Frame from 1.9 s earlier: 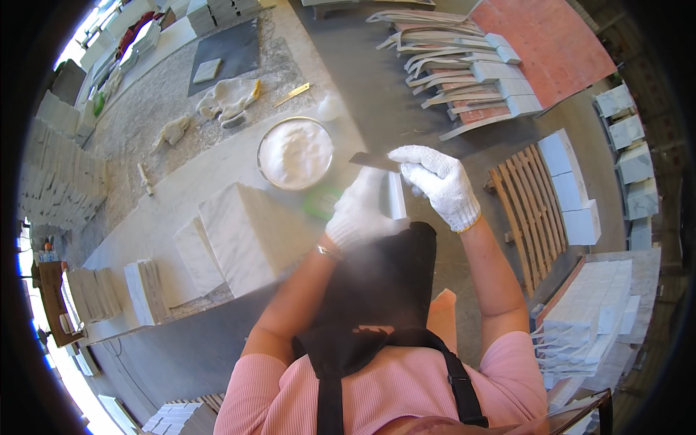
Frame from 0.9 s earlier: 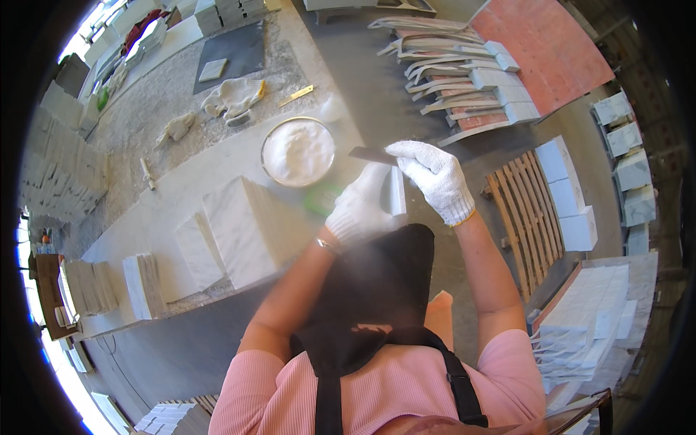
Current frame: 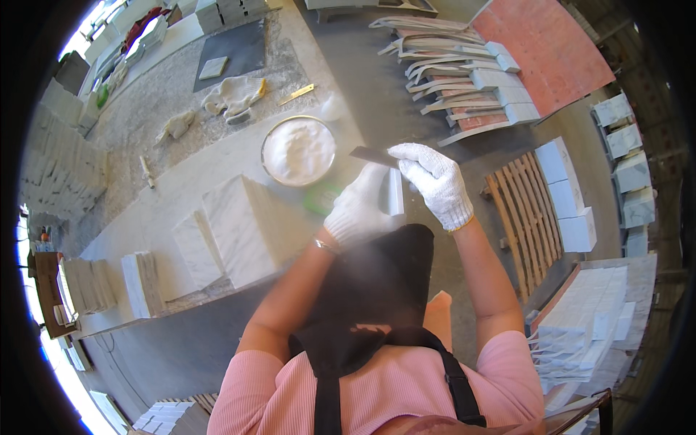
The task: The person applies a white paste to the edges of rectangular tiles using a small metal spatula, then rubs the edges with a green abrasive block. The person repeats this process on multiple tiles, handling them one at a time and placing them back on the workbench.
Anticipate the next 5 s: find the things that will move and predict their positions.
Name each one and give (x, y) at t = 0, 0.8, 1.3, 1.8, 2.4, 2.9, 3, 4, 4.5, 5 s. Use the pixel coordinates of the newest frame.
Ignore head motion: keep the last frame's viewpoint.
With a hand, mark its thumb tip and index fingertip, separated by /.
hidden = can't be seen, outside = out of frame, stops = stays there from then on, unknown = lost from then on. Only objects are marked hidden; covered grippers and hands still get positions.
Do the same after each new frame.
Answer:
white rectangular marble tile: (395, 192) (384, 197) (384, 192) (387, 194) (390, 190) (383, 187) (384, 188) (386, 179) (382, 181) (392, 246)
small flat metal spatula blade: (376, 157) (415, 181) (387, 164) (380, 164) (382, 159) (380, 157) (380, 158) (362, 195) (395, 197) (427, 221)
left hand: (401, 208)/(394, 163) (389, 205)/(380, 188) (392, 193)/(383, 167) (399, 210)/(395, 171) (396, 201)/(388, 166) (391, 201)/(386, 164) (391, 202)/(385, 164) (398, 204)/(389, 161) (385, 201)/(386, 162) (405, 249)/(414, 229)
right hand: (404, 169)/(393, 155) (428, 207)/(426, 189) (406, 186)/(402, 165) (400, 182)/(395, 160) (404, 174)/(395, 157) (400, 175)/(394, 153) (396, 176)/(390, 154) (391, 203)/(381, 183) (412, 225)/(411, 193) (433, 233)/(430, 206)

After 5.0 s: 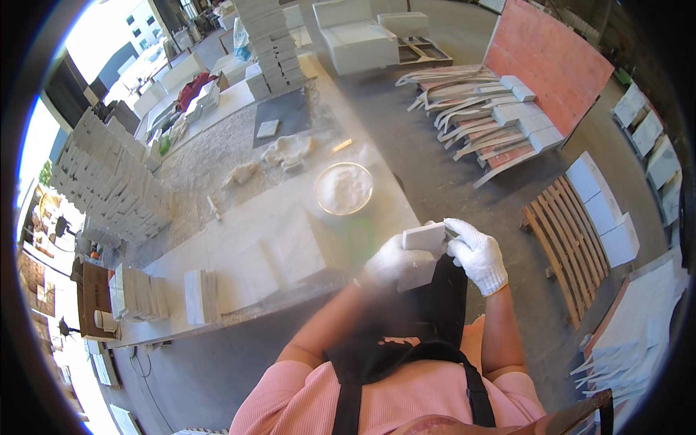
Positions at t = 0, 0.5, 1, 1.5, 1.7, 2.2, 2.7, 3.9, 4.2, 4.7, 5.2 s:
white rectangular marble tile: (421, 254) (411, 272) (415, 287) (420, 287) (418, 288) (409, 277) (351, 270) (377, 227) stops
small flat metal spatula blade: (449, 233) (486, 219) (414, 221) (467, 229) (449, 241) (450, 233) (393, 220) (366, 184) (364, 180) (362, 181) (361, 186)
left hand: (431, 255)/(438, 240) (423, 259)/(427, 251) (432, 279)/(430, 265) (433, 273)/(442, 260) (431, 275)/(438, 261) (406, 274)/(405, 264) (343, 265)/(345, 255) (366, 225)/(364, 219) stops
right hand: (455, 242)/(450, 220) (488, 238)/(483, 229) (415, 237)/(430, 217) (468, 235)/(461, 235) (445, 248)/(440, 245) (438, 246)/(432, 247) (397, 220)/(390, 229) (371, 182)/(368, 181) (374, 176)/(369, 175) (374, 177)/(370, 175) (368, 182)/(367, 181)

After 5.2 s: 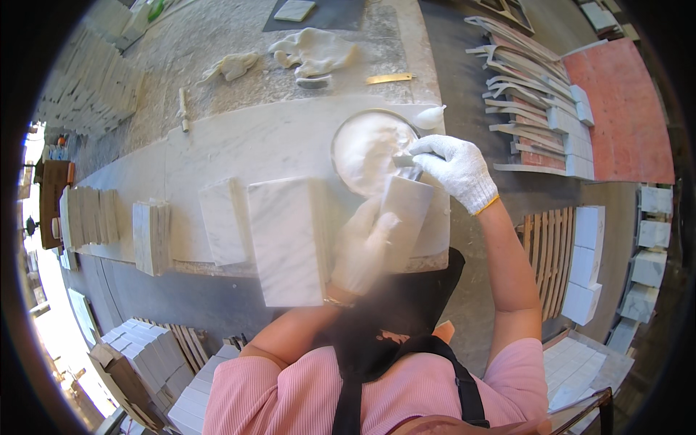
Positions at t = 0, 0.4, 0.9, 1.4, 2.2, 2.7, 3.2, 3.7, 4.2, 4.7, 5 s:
small flat metal spatula blade: (406, 160) (415, 163) (413, 163) (414, 178) (431, 162) stops
small white squeeze bottle with nozzle: (430, 117) (430, 117) (430, 117) (430, 117) (430, 117) (432, 112) (479, 166) (462, 190) (459, 191) (452, 192) (445, 190)
right hand: (417, 157)/(414, 150) (432, 161)/(426, 151) (438, 161)/(431, 152) (433, 176)/(428, 167) (451, 129)/(463, 117) (421, 126)/(420, 111) (458, 178)/(461, 148) (448, 199)/(450, 177) (445, 200)/(447, 178) (443, 201)/(444, 181) (436, 200)/(435, 179)

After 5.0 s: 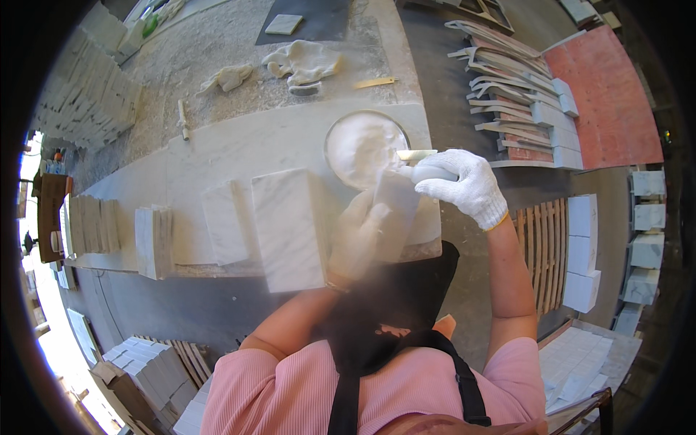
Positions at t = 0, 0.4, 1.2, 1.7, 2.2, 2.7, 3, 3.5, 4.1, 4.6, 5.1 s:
white rectangular marble tile: (393, 214) (393, 213) (394, 214) (394, 215) (395, 214) (394, 214) (394, 214) (394, 214) (385, 209) (402, 256) (270, 232)
small flat metal spatula blade: (416, 154) (416, 154) (416, 154) (416, 154) (416, 154) (403, 147) (402, 154) (400, 161) (430, 155) (472, 222) (407, 266)
small white squeeze bottle with nozzle: (430, 174) (427, 173) (429, 169) (425, 110) (412, 115) stops
left hand: (382, 208)/(381, 190) (383, 207)/(382, 191) (385, 207)/(379, 187) (381, 208)/(382, 191) (384, 208)/(384, 192) (385, 207)/(382, 190) (384, 207)/(382, 190) (384, 206)/(383, 191) (366, 199)/(370, 187) (380, 250)/(395, 228) (267, 226)/(276, 198)
right hand: (424, 187)/(422, 169) (420, 189)/(418, 166) (423, 182)/(420, 166) (420, 118)/(426, 102) (434, 125)/(437, 109) (418, 148)/(416, 140) (412, 153)/(407, 143) (419, 162)/(413, 151) (433, 170)/(438, 147) (466, 241)/(473, 225) (420, 275)/(420, 265)

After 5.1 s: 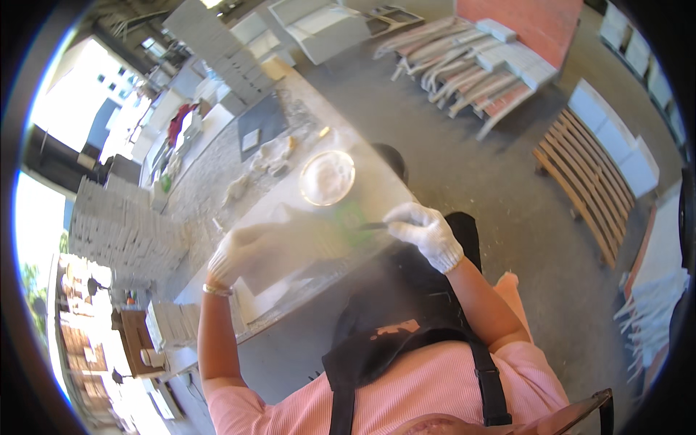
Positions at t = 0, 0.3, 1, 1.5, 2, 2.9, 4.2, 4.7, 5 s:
white rectangular marble tile: (277, 248) (283, 252) (304, 253) (309, 255) (313, 254) (306, 254) (300, 249) (293, 246) (290, 244)
small flat metal spatula blade: (373, 226) (373, 235) (372, 219) (318, 241) (310, 267) (311, 266) (318, 250) (285, 232) (293, 240)
left hand: (270, 240)/(275, 229) (288, 245)/(294, 234) (297, 247)/(288, 223) (299, 239)/(295, 220) (299, 239)/(296, 224) (288, 237)/(288, 221) (290, 255)/(289, 231) (280, 236)/(276, 228) (281, 239)/(278, 227)
right hand: (391, 229)/(387, 222) (389, 235)/(386, 230) (388, 218)/(386, 216) (341, 232)/(327, 224) (337, 264)/(321, 254) (331, 260)/(322, 258) (334, 253)/(328, 247) (309, 219)/(296, 214) (313, 228)/(300, 223)

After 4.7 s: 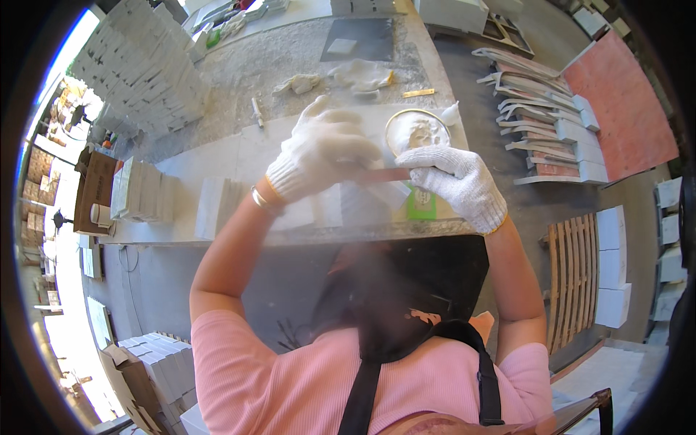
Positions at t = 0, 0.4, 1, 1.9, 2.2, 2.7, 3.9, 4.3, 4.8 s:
small flat metal spatula blade: (384, 175) (385, 188) (387, 188) (404, 169) (407, 170) (402, 167) (412, 175) (411, 177) (403, 173)
right hand: (416, 178)/(404, 162) (411, 187)/(399, 173) (419, 189)/(404, 175) (429, 191)/(421, 168) (426, 195)/(422, 172) (425, 194)/(420, 167) (425, 200)/(424, 177) (425, 202)/(422, 178) (421, 195)/(417, 170)

